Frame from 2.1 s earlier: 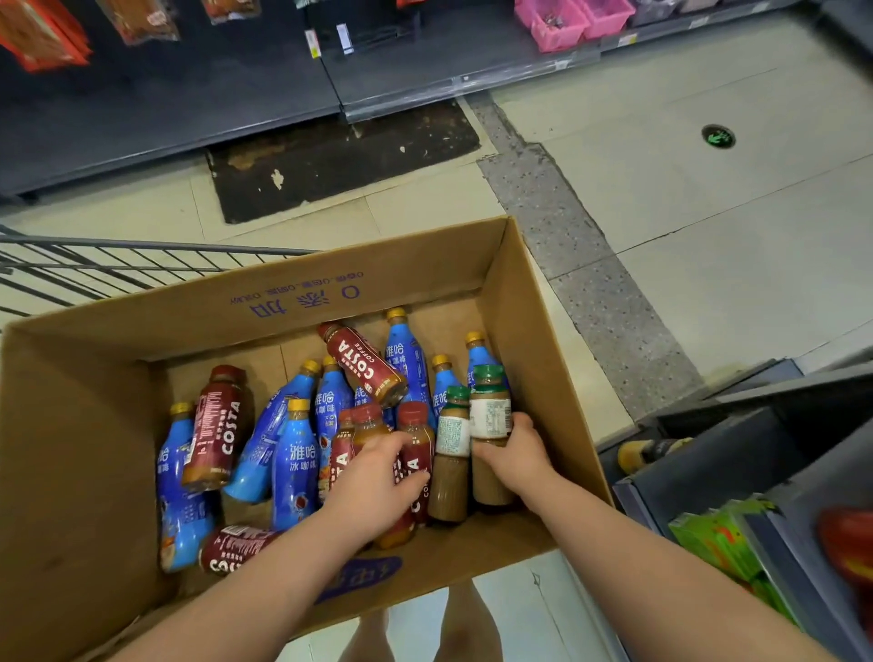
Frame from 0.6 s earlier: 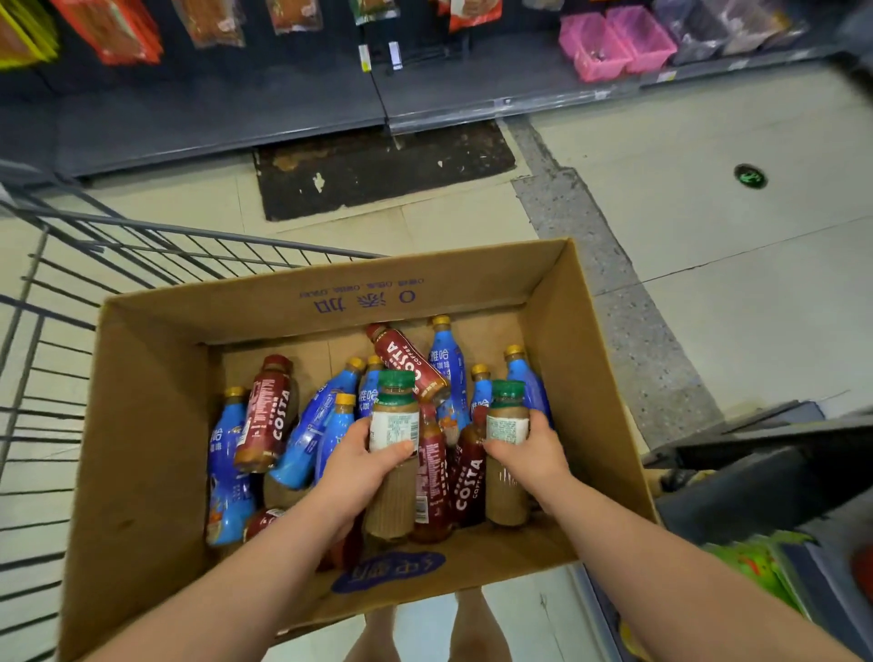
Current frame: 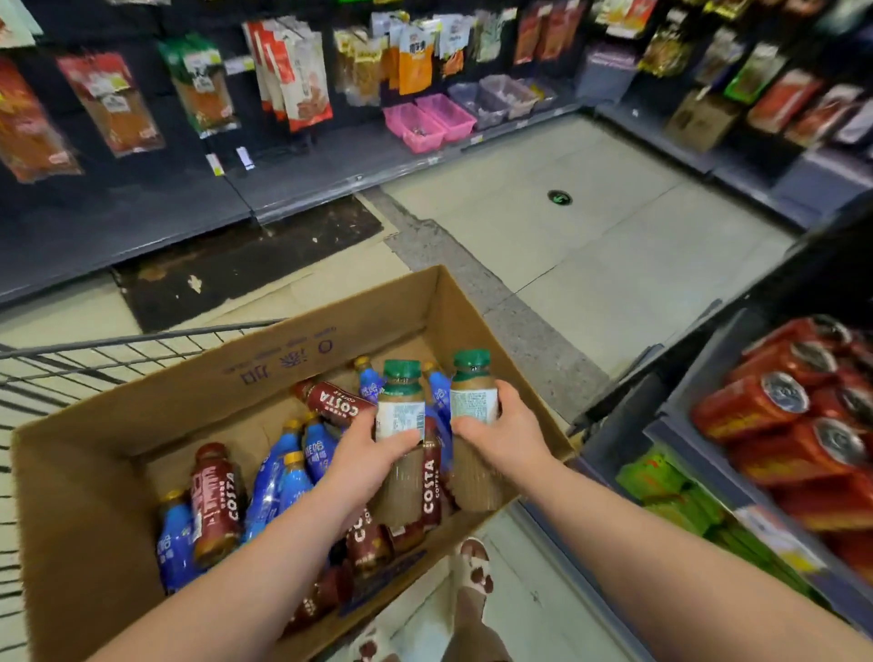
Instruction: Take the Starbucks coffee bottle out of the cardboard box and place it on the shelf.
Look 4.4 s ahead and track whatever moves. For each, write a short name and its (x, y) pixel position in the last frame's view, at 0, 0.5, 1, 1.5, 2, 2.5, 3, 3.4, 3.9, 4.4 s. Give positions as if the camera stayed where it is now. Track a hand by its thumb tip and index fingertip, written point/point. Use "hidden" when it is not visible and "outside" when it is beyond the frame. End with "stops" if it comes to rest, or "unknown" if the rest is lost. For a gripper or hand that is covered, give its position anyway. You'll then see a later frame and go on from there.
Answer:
Starbucks coffee bottle with green cap: (400, 444) (525, 494) outside hidden hidden hidden hidden hidden hidden hidden
Starbucks coffee bottle with green cap: (473, 430) (624, 538) hidden hidden hidden hidden hidden hidden hidden hidden
left hand: (417, 430)/(401, 408) (553, 491)/(538, 453) outside unknown
right hand: (450, 418)/(475, 386) (587, 501)/(624, 469) unknown

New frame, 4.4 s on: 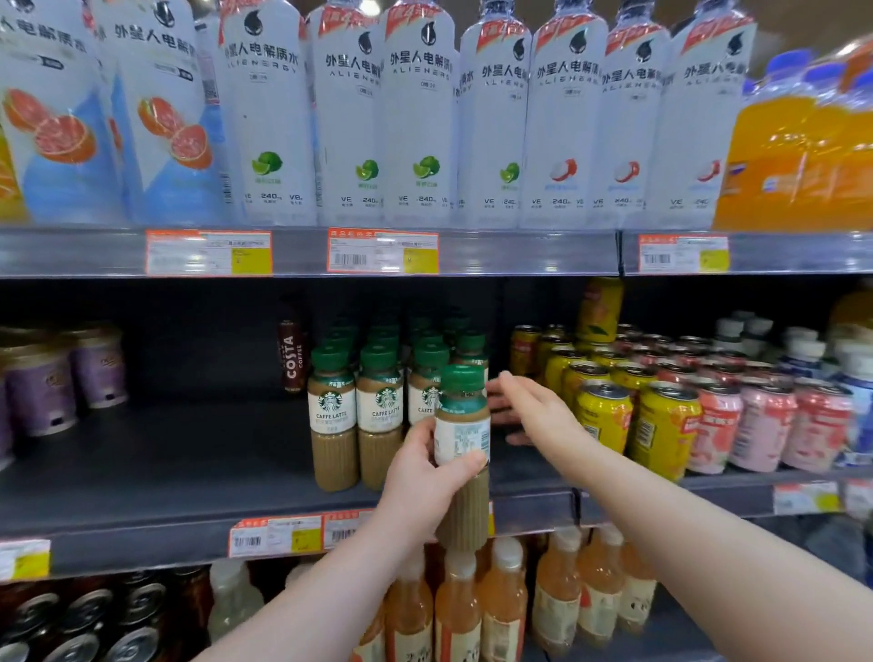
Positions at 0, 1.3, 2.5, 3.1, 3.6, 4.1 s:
Starbucks coffee bottle with green cap: (462, 457) (482, 415) (488, 398) hidden hidden hidden
left hand: (480, 451)/(460, 420) (440, 386)/(441, 330) (396, 464)/(385, 389) outside unknown
right hand: (495, 374)/(480, 382) (471, 402)/(485, 361) (406, 449)/(403, 387) outside unknown

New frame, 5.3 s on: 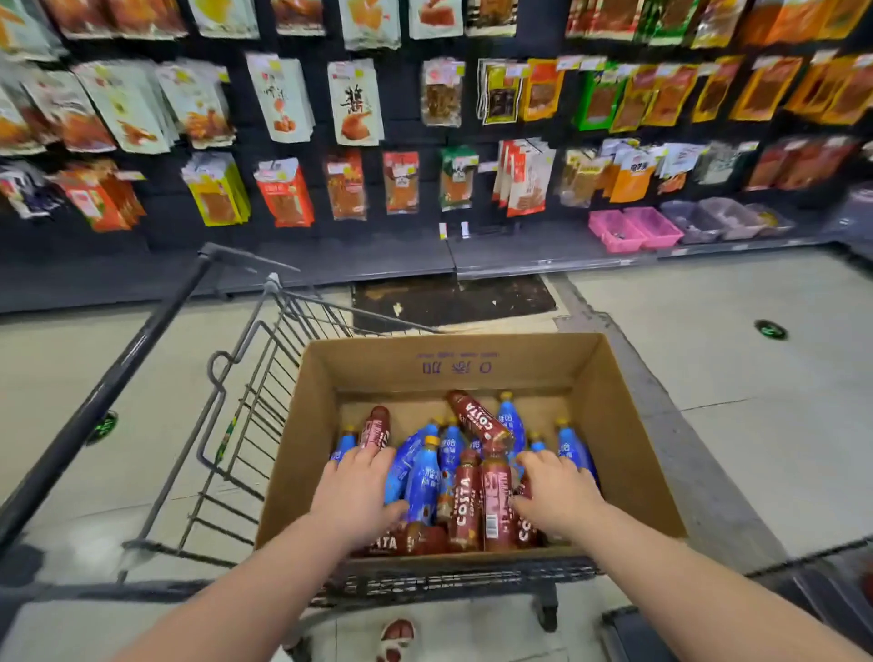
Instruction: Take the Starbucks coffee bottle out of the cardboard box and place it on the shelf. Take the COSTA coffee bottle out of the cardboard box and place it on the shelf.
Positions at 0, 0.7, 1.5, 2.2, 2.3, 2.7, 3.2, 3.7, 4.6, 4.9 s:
dark red COSTA coffee bottle: (374, 434) (374, 434) (373, 446) (414, 412) (427, 407) (515, 440) outside hidden hidden hidden
dark red COSTA coffee bottle: (496, 498) (496, 498) (497, 504) (501, 453) (511, 453) (585, 498) outside hidden hidden hidden
left hand: (409, 496)/(393, 440) (381, 460)/(366, 428) (388, 446)/(361, 438) (431, 408)/(416, 386) (444, 406)/(431, 379) (537, 448)/(528, 415) outside unknown
right hand: (505, 492)/(515, 454) (487, 488)/(512, 470) (475, 493)/(513, 469) (481, 441)/(514, 426) (490, 438)/(525, 424) (563, 471)/(615, 470) outside unknown

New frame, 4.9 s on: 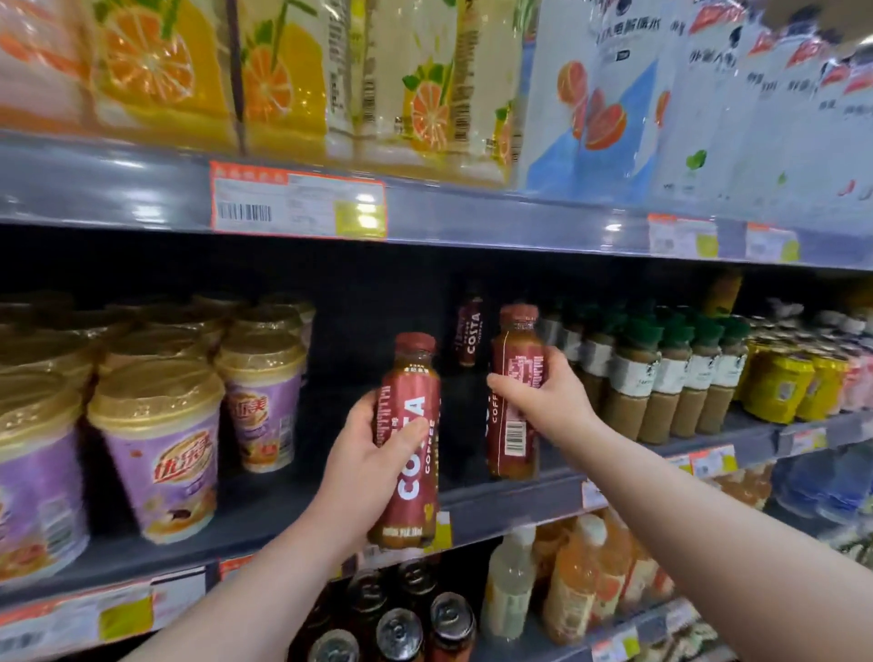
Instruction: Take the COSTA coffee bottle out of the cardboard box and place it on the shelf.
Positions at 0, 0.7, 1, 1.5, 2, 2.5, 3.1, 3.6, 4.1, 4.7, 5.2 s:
dark red COSTA coffee bottle: (408, 440) (443, 380) (460, 379) (466, 347) (455, 341) (451, 340) (456, 339) stops
dark red COSTA coffee bottle: (516, 392) (498, 349) (491, 345) (488, 345) (485, 345) (479, 341) (482, 340) (493, 339) stops
left hand: (427, 418)/(405, 388) (448, 365)/(417, 340) (469, 365)/(430, 337) (475, 342)/(450, 313) (466, 350)/(440, 325) (458, 350)/(436, 337) (464, 355)/(442, 342) (453, 387)/(418, 346) (259, 612)/(175, 548) unknown
right hand: (486, 376)/(519, 352) (483, 354)/(504, 326) (479, 361)/(503, 335) (475, 373)/(490, 351) (474, 372)/(489, 352) (467, 367)/(482, 348) (473, 372)/(490, 352) (469, 386)/(471, 329) (252, 589)/(230, 504) unknown

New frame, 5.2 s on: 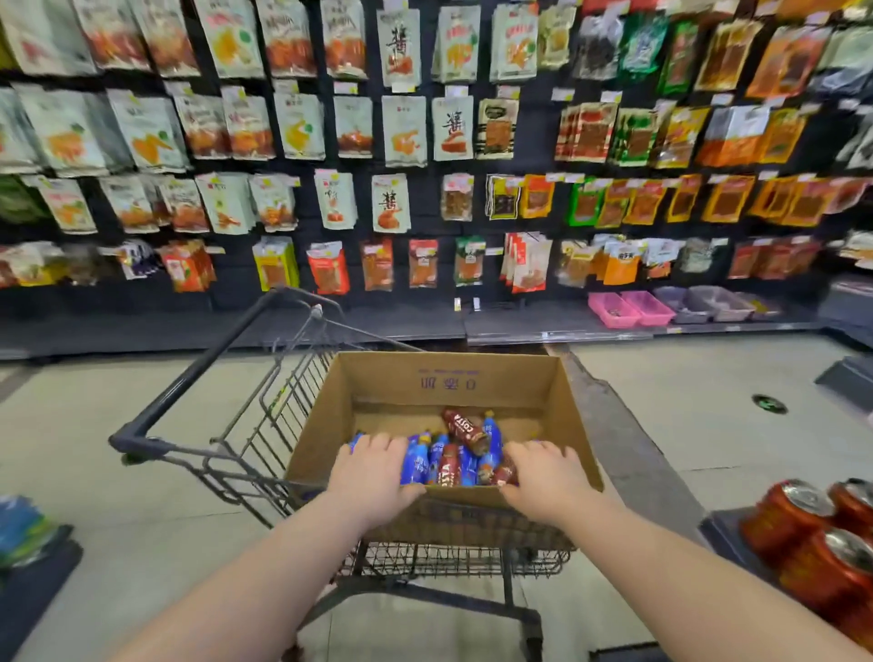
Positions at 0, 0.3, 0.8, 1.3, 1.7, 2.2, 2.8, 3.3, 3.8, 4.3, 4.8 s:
dark red COSTA coffee bottle: (449, 464) (449, 464) (449, 464) (448, 472) (448, 487) (449, 478) (496, 415) (594, 483) outside hidden hidden
dark red COSTA coffee bottle: (505, 472) (505, 472) (505, 472) (495, 477) (495, 492) (496, 480) (534, 426) (650, 546) hidden hidden hidden
left hand: (427, 478)/(406, 431) (459, 445)/(438, 410) (455, 451)/(441, 431) (456, 467)/(441, 459) (463, 474)/(439, 473) (463, 476)/(441, 466) (512, 423)/(503, 401) (623, 500)/(615, 467) outside unknown
right hand: (501, 479)/(506, 452) (539, 442)/(541, 420) (523, 452)/(529, 442) (497, 474)/(517, 476) (483, 481)/(519, 491) (483, 473)/(512, 476) (520, 420)/(544, 421) (634, 520)/(680, 534) unknown

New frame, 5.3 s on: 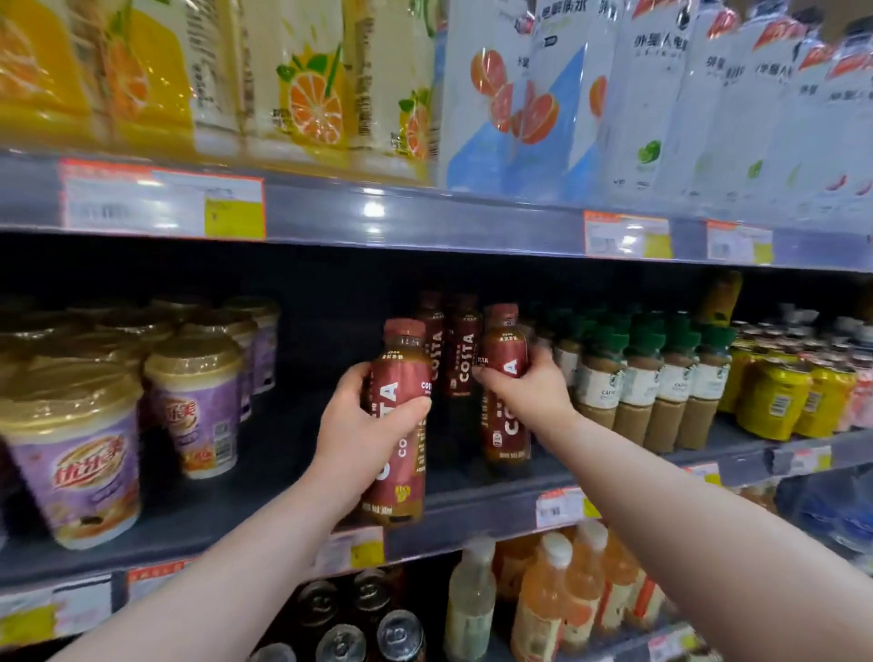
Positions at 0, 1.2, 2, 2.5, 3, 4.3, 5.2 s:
dark red COSTA coffee bottle: (398, 420) (436, 362) (436, 361) (445, 359) (468, 361) hidden hidden
dark red COSTA coffee bottle: (505, 385) (484, 360) (482, 359) (487, 357) (512, 364) hidden hidden
left hand: (429, 398)/(394, 370) (456, 385)/(419, 357) (442, 396)/(419, 368) (440, 403)/(396, 376) (387, 482)/(338, 429) unknown
right hand: (473, 368)/(508, 351) (458, 392)/(478, 363) (456, 395)/(472, 364) (459, 393)/(493, 342) (411, 454)/(401, 396) unknown

